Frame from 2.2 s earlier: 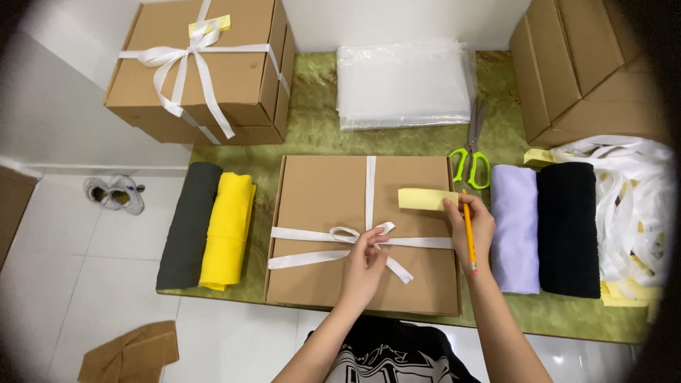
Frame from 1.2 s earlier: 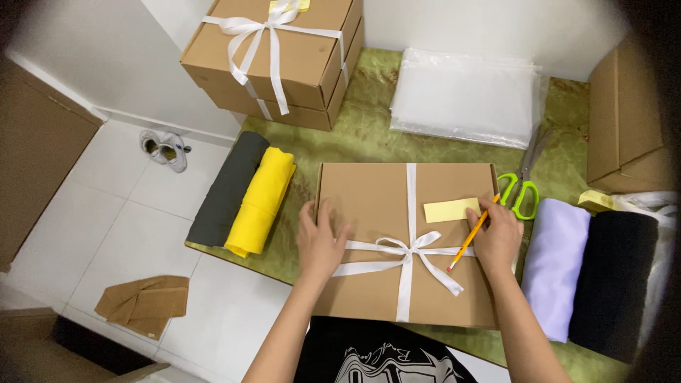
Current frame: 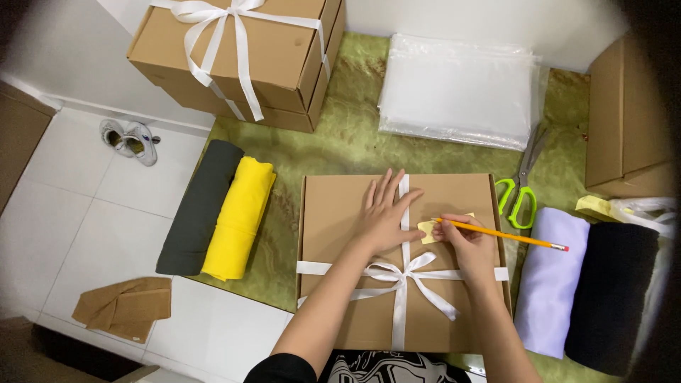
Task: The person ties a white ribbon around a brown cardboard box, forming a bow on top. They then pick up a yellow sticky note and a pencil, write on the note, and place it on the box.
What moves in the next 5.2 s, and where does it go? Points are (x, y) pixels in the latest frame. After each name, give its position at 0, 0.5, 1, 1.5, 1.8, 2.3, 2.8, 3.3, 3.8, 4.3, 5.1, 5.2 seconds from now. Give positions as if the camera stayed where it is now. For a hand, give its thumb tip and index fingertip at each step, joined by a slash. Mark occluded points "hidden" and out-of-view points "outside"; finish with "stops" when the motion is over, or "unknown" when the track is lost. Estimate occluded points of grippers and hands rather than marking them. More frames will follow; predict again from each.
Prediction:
orange pencil with eraser: (500, 234) (492, 240) (480, 242) (483, 242) (484, 241) (485, 243) (486, 243) (499, 239) (497, 243) (498, 241) (503, 243) (504, 240)
right hand: (443, 222)/(441, 216) (432, 224)/(435, 217) (428, 228)/(428, 222) (428, 228)/(429, 224) (432, 229)/(432, 225) (434, 229)/(433, 225) (437, 229)/(436, 225) (445, 228)/(444, 225) stops

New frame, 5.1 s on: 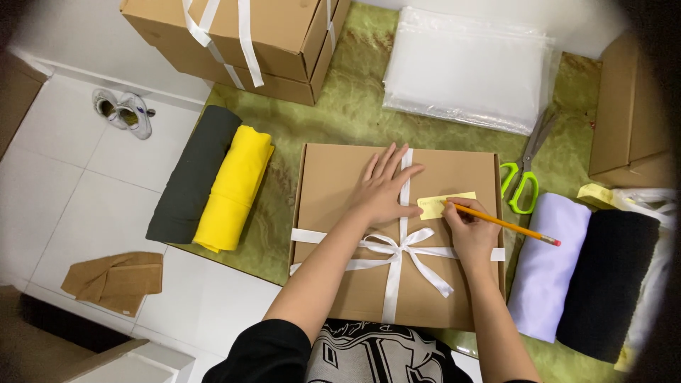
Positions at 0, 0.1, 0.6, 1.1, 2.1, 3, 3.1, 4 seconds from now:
orange pencil with eraser: (503, 223) (504, 220) (506, 221) (507, 223) (507, 225) (512, 222) (512, 222) (522, 222)
right hand: (448, 205)/(447, 202) (448, 206)/(448, 203) (452, 205)/(453, 203) (456, 205)/(456, 202) (456, 204)/(456, 201) (460, 205)/(460, 201) (461, 205)/(462, 202) (469, 203)/(470, 200)

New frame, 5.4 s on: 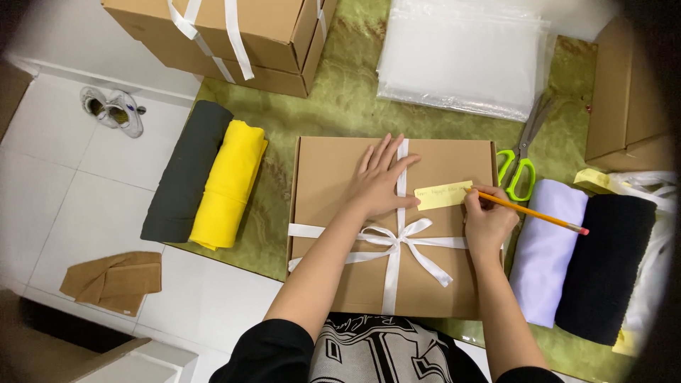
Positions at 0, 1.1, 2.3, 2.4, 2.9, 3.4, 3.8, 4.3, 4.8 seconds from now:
orange pencil with eraser: (526, 211) (482, 213) (519, 210) (526, 213) (525, 238) (495, 213) (492, 213) (494, 215) (488, 215)
left hand: (418, 205)/(417, 158) (416, 197)/(418, 158) (415, 198)/(417, 158) (414, 196)/(417, 159) (418, 186)/(416, 159) (417, 195)/(416, 158) stops
right hand: (476, 192)/(475, 189) (430, 203)/(429, 200) (459, 193)/(458, 192) (472, 191)/(470, 187) (472, 201)/(475, 196) (436, 203)/(438, 195) (438, 205)/(438, 199) stops

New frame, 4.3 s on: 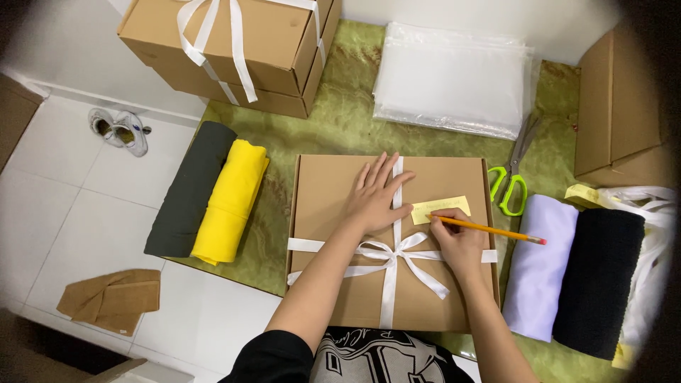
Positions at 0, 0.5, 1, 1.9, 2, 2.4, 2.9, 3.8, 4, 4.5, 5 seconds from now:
orange pencil with eraser: (487, 229) (482, 229) (485, 228) (489, 230) (487, 229) (502, 226) (499, 228) (502, 227) (501, 228) (503, 228) (507, 231)
right hand: (433, 218)/(434, 212) (431, 219)/(430, 215) (437, 219)/(437, 216) (439, 217)/(438, 213) (437, 218)/(436, 214) (448, 217)/(447, 213) (446, 218)/(444, 215) (448, 217)/(447, 214) (450, 217)/(449, 214) (452, 217)/(451, 215) (457, 214)/(457, 210)

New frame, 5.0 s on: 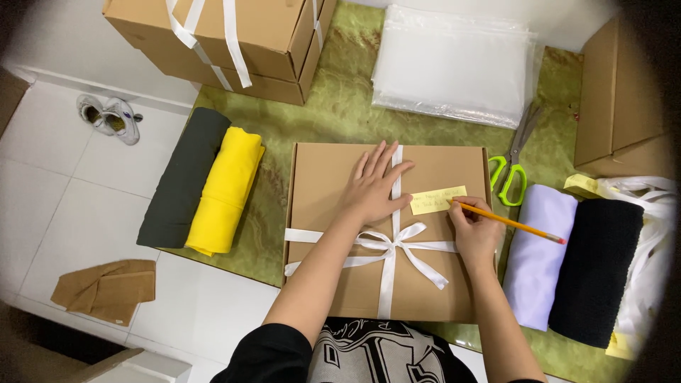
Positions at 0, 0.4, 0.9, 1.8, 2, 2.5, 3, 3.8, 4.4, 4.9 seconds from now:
yellow sticky note: (438, 200) (438, 200) (438, 200) (438, 200) (439, 200) (434, 195) (434, 197) (434, 194) (449, 177) (433, 196)
orange pencil with eraser: (508, 221) (507, 222) (511, 222) (569, 223) (613, 238) (621, 321) (619, 331) stops
left hand: (412, 199)/(411, 164) (411, 198)/(411, 163) (411, 199)/(410, 164) (415, 203)/(414, 165) (419, 209)/(417, 167) (419, 218)/(417, 192) (409, 200)/(406, 192) (393, 194)/(393, 181) (389, 205)/(387, 183) (393, 200)/(389, 185)
right hand: (456, 204)/(456, 200) (458, 205)/(457, 201) (461, 205)/(461, 202) (510, 221)/(500, 219) (583, 267)/(571, 260) (611, 327)/(625, 319) (522, 223)/(527, 211) (455, 199)/(466, 193) (463, 192)/(477, 194) (445, 201)/(452, 188)

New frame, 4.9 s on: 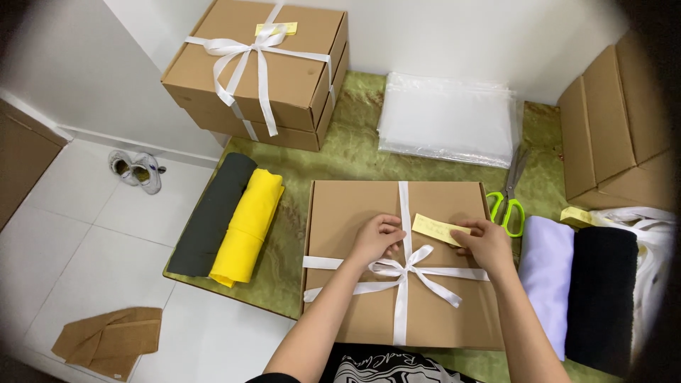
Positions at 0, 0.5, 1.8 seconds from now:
yellow sticky note: (441, 231) (424, 232) (426, 234)
left hand: (403, 235)/(399, 222) (407, 240)/(398, 213) (356, 235)/(357, 218)
right hand: (452, 235)/(457, 223) (435, 233)/(435, 219) (491, 297)/(498, 299)

